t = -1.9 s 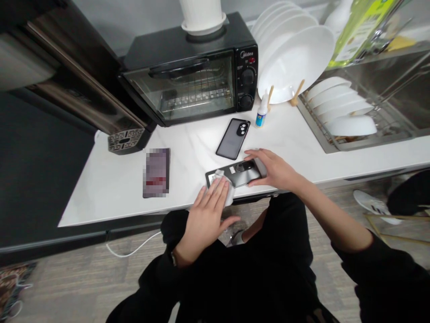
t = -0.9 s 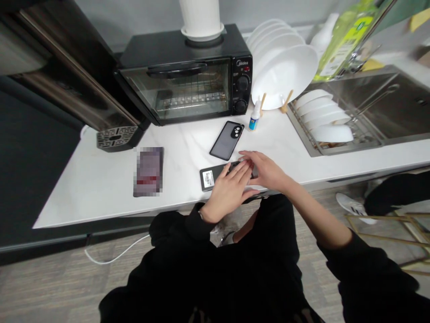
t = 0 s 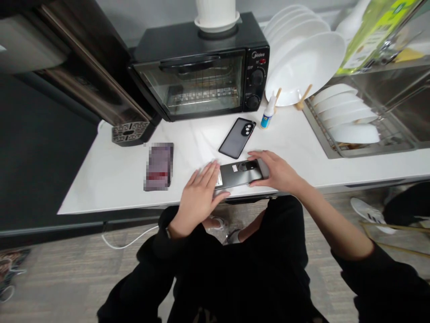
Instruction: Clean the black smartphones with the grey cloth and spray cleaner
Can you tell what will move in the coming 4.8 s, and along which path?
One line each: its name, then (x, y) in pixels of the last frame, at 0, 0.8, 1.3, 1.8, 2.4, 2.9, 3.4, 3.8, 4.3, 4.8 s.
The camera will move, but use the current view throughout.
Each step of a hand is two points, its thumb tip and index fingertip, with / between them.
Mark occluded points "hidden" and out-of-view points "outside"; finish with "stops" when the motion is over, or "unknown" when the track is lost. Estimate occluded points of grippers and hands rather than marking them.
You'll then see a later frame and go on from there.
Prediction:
light grey cloth: (210, 170) (212, 178) (223, 168) (249, 170) (246, 176) (208, 181) (231, 170) (235, 174) (210, 183) (241, 170)
left hand: (230, 194)/(222, 166) (229, 212)/(223, 178) (238, 194)/(236, 164) (268, 199)/(263, 168) (260, 214)/(257, 175) (227, 214)/(221, 176) (239, 208)/(247, 172) (253, 216)/(260, 179) (225, 221)/(229, 181) (248, 202)/(255, 168)

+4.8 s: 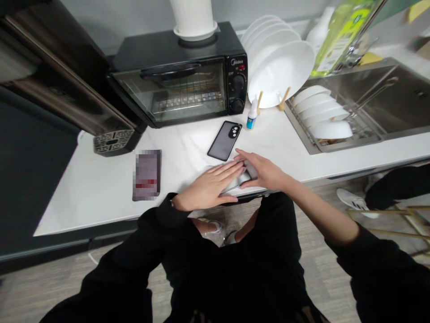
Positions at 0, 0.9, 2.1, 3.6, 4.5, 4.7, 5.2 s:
light grey cloth: (230, 171) (199, 183) (209, 177) (217, 178) (197, 183) (225, 177) (197, 183)
left hand: (239, 203)/(244, 169) (216, 217)/(214, 179) (224, 208)/(226, 173) (230, 207)/(231, 180) (214, 213)/(211, 182) (242, 212)/(242, 181) (217, 214)/(212, 184)

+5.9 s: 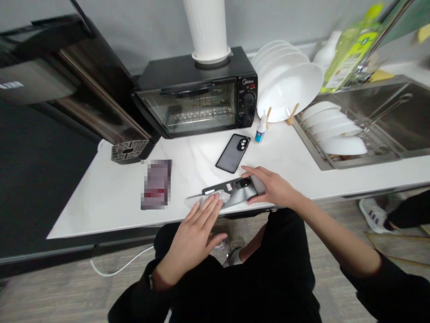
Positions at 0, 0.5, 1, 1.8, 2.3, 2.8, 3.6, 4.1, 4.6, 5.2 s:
light grey cloth: (210, 199) (218, 184) (240, 181) (208, 179) (212, 180) (220, 180) (221, 183) (209, 182) (206, 181) (210, 182)
left hand: (226, 229)/(225, 199) (233, 212)/(230, 184) (263, 214)/(258, 184) (219, 198)/(219, 172) (229, 196)/(229, 173) (241, 196)/(239, 173) (247, 196)/(242, 174) (235, 196)/(231, 176) (227, 197)/(221, 177) (235, 197)/(230, 176)
right hand: (247, 202)/(241, 164) (249, 202)/(242, 165) (248, 199)/(241, 167) (243, 188)/(245, 171) (242, 190)/(249, 174) (242, 189)/(250, 172) (243, 188)/(251, 175) (242, 188)/(251, 176) (241, 188)/(252, 177) (242, 188)/(248, 177)

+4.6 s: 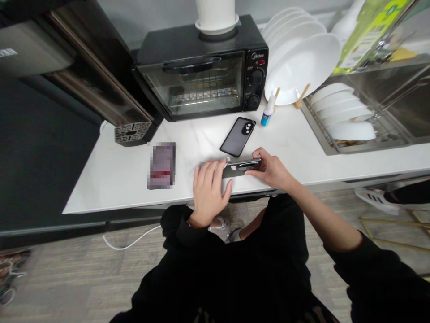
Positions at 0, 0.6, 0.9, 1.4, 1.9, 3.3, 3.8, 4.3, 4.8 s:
light grey cloth: (210, 165) (214, 167) (230, 164) (240, 164) (235, 165) (235, 166) (239, 164) (238, 165) (220, 166)
left hand: (230, 181)/(225, 161) (238, 181)/(233, 161) (254, 181)/(251, 157) (263, 180)/(263, 156) (261, 181)/(257, 157) (256, 180)/(257, 160) (263, 180)/(262, 158) (262, 180)/(259, 157) (248, 177)/(244, 157)

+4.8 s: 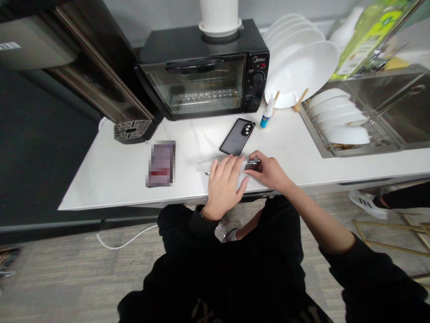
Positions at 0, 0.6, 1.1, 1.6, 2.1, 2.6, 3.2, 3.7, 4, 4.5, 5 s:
black smartphone with white sticker: (234, 167) (229, 167) (233, 167) (230, 165) (231, 166) (232, 165) (233, 166) (233, 165) (238, 161) (235, 157) (242, 153)
light grey cloth: (220, 165) (229, 164) (217, 164) (207, 164) (204, 164) (222, 164) (220, 164) (219, 160) (230, 156) (217, 152) (235, 142)
left hand: (247, 177)/(243, 157) (256, 178)/(251, 157) (242, 176)/(237, 157) (228, 175)/(221, 157) (222, 173)/(218, 156) (245, 175)/(240, 157) (242, 175)/(236, 156) (225, 161)/(227, 160) (233, 154)/(239, 152) (223, 154)/(223, 144) (237, 139)/(238, 140)
right hand: (246, 171)/(249, 162) (248, 171)/(249, 163) (245, 170)/(250, 163) (242, 171)/(248, 162) (242, 171)/(249, 163) (246, 170)/(249, 162) (245, 170)/(247, 163) (243, 171)/(249, 166) (230, 167)/(237, 159) (230, 160)/(243, 162) (236, 158)/(238, 158)

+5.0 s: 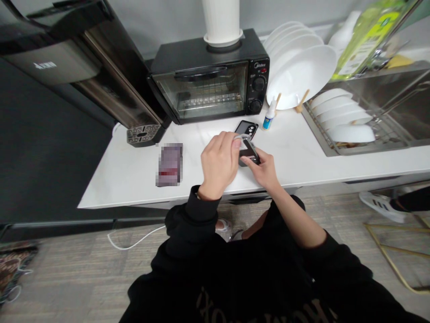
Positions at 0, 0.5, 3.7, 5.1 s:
light grey cloth: (240, 141) (245, 141) (249, 142) (261, 147)
left hand: (242, 137)/(242, 139) (268, 138)/(259, 140) (249, 139)/(245, 142) (274, 143)/(264, 147)

